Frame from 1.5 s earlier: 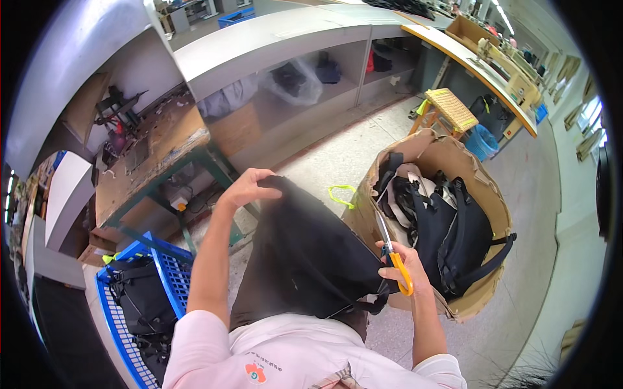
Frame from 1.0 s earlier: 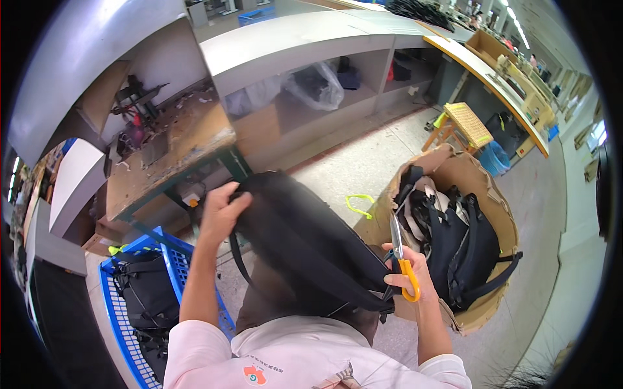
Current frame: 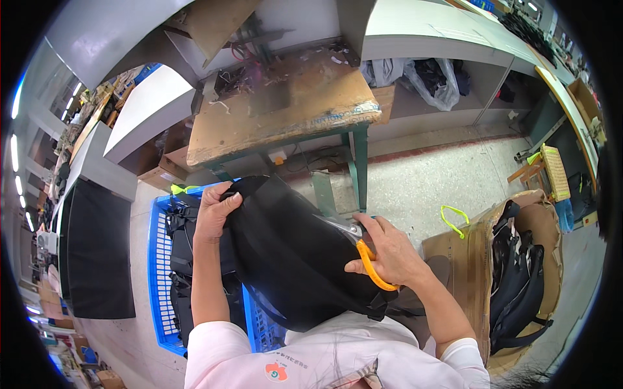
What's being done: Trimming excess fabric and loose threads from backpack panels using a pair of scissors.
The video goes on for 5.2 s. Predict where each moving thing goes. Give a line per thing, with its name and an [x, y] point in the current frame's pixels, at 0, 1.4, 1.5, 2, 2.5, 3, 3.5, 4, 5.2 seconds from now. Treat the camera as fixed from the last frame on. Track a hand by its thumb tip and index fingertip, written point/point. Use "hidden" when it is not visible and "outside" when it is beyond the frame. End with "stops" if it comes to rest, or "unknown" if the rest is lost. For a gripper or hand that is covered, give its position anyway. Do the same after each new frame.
black backpack panel: [297, 255] [290, 260] [288, 260] [283, 261] [281, 260] [275, 245] [235, 172] [238, 166] [253, 260]
orange-handled scissors: [360, 241] [329, 220] [332, 220] [330, 220] [327, 208] [333, 201] [296, 145] [292, 141] [346, 197]
left hand: [242, 195]/[242, 190] [244, 211]/[248, 197] [245, 210]/[250, 194] [248, 208]/[246, 211] [250, 208]/[248, 212] [228, 192]/[231, 191] [221, 100]/[219, 103] [230, 93]/[226, 91] [214, 252]/[218, 234]
right hand: [345, 270]/[360, 219] [317, 249]/[331, 204] [320, 248]/[332, 206] [317, 243]/[331, 209] [318, 231]/[328, 199] [319, 227]/[318, 198] [269, 157]/[282, 151] [265, 148]/[281, 144] [332, 236]/[323, 176]

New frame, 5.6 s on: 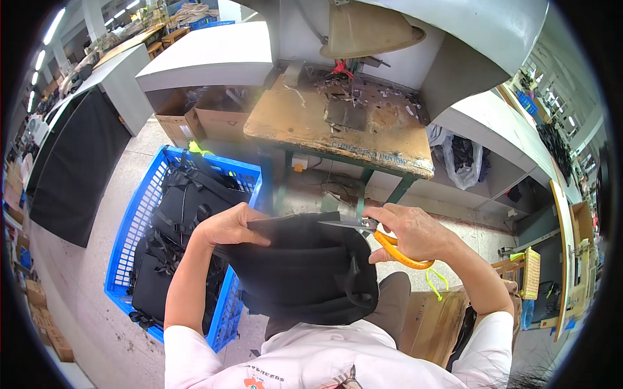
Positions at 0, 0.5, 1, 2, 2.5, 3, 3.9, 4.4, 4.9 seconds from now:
black backpack panel: [302, 269] [303, 271] [304, 271] [264, 140] [280, 124] [288, 133] [292, 260] [304, 277] [315, 273]
orange-handled scissors: [375, 230] [377, 233] [373, 230] [349, 162] [347, 147] [353, 159] [380, 234] [386, 253] [411, 235]
left hand: [268, 247]/[279, 230] [275, 251]/[283, 233] [278, 253]/[286, 233] [275, 103]/[280, 89] [287, 88]/[291, 76] [299, 94]/[304, 83] [252, 236]/[259, 219] [245, 258]/[243, 246] [240, 248]/[236, 237]
right hand: [369, 264]/[370, 216] [373, 259]/[378, 227] [369, 252]/[375, 222] [328, 157]/[331, 159] [323, 139]/[333, 140] [331, 151]/[337, 155] [360, 250]/[361, 229] [367, 271]/[369, 245] [404, 263]/[395, 222]

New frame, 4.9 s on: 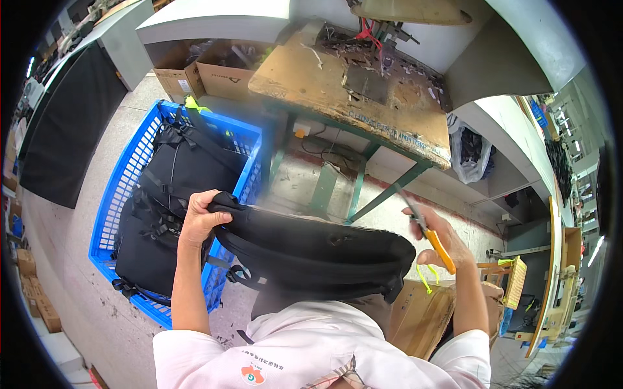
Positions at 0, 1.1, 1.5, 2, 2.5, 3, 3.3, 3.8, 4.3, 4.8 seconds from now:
black backpack panel: [313, 255] [305, 266] [298, 265] [294, 272] [291, 271] [285, 273] [283, 273] [288, 276] stops
orange-handled scissors: [426, 230] [376, 246] [370, 249] [370, 254] [361, 257] [357, 261] [357, 262] [348, 261] [343, 263] [343, 261]
left hand: [232, 219]/[228, 207] [243, 236]/[235, 222] [242, 239]/[234, 218] [240, 249]/[245, 228] [230, 237]/[239, 218] [225, 262]/[216, 249] [226, 248]/[209, 219] [241, 252]/[242, 239] [240, 254]/[242, 241] [238, 258]/[239, 245]
right hand: [416, 260]/[409, 211] [373, 274]/[375, 239] [367, 272]/[372, 246] [368, 281]/[368, 248] [357, 287]/[359, 253] [354, 289]/[358, 255] [352, 289]/[358, 257] [345, 291]/[348, 251] [340, 290]/[346, 257] [342, 295]/[342, 250]

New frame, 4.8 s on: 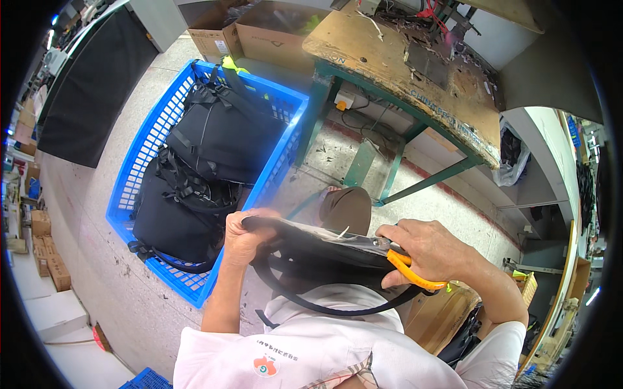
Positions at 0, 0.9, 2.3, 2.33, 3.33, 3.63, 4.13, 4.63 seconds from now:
black backpack panel: [321, 261] [321, 263] [326, 270] [326, 270] [332, 269] [350, 265] [357, 250] [368, 250]
orange-handled scissors: [387, 250] [371, 251] [359, 246] [359, 246] [354, 238] [382, 213] [455, 234] [457, 247]
left hand: [272, 232]/[276, 219] [284, 236]/[286, 224] [297, 244]/[300, 228] [298, 244]/[300, 228] [309, 245]/[312, 227] [285, 232]/[289, 218] [271, 205]/[269, 191] [318, 224]/[307, 161]
right hand: [382, 287]/[387, 238] [366, 286]/[371, 240] [355, 287]/[355, 238] [354, 286]/[355, 240] [352, 269]/[357, 234] [374, 242]/[378, 208] [437, 256]/[438, 227] [440, 260]/[439, 232]

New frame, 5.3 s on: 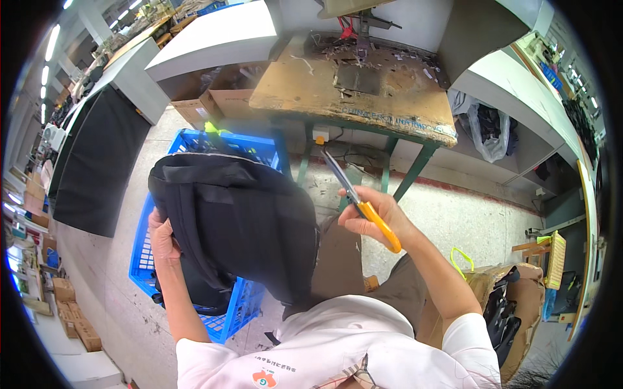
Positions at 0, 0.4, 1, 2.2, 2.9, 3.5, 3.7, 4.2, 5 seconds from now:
black backpack panel: [238, 224] [246, 220] [269, 218] [282, 217] [313, 218] [311, 234] [310, 239] [303, 243] [300, 246]
orange-handled scissors: [360, 202] [362, 205] [371, 197] [378, 197] [382, 184] [390, 216] [386, 219] [372, 221] [361, 209]
left hand: [178, 217]/[175, 201] [186, 211]/[183, 197] [209, 204]/[207, 191] [220, 229]/[225, 217] [209, 228]/[208, 212] [306, 182]/[311, 163] [302, 184]/[307, 163] [282, 186]/[286, 165] [294, 192]/[284, 174]
right hand: [347, 224]/[341, 195] [345, 231]/[340, 199] [345, 224]/[346, 185] [349, 228]/[361, 182] [364, 213]/[360, 180] [370, 249]/[381, 194] [367, 259]/[381, 198] [355, 244]/[369, 203] [345, 239]/[360, 196]

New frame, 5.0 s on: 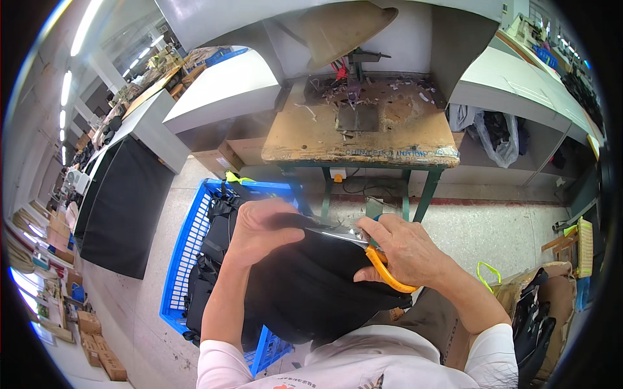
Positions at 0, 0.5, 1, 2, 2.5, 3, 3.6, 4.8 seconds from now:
black backpack panel: [313, 284] [317, 285] [320, 283] [337, 276] [356, 264] [376, 257] [387, 264] [259, 221]
orange-handled scissors: [368, 246] [368, 253] [364, 250] [421, 230] [443, 222] [469, 222] [470, 223] [369, 248]
left hand: [305, 237]/[295, 222] [301, 238]/[297, 223] [303, 238]/[300, 224] [295, 233]/[288, 218] [274, 223]/[272, 207] [317, 239]/[322, 237] [329, 251]/[333, 245] [266, 243]/[236, 226]
right hand: [355, 274]/[367, 234] [355, 275]/[364, 241] [352, 277]/[363, 243] [402, 260]/[403, 220] [418, 244]/[415, 212] [454, 239]/[452, 216] [458, 241]/[456, 221] [355, 258]/[362, 228]

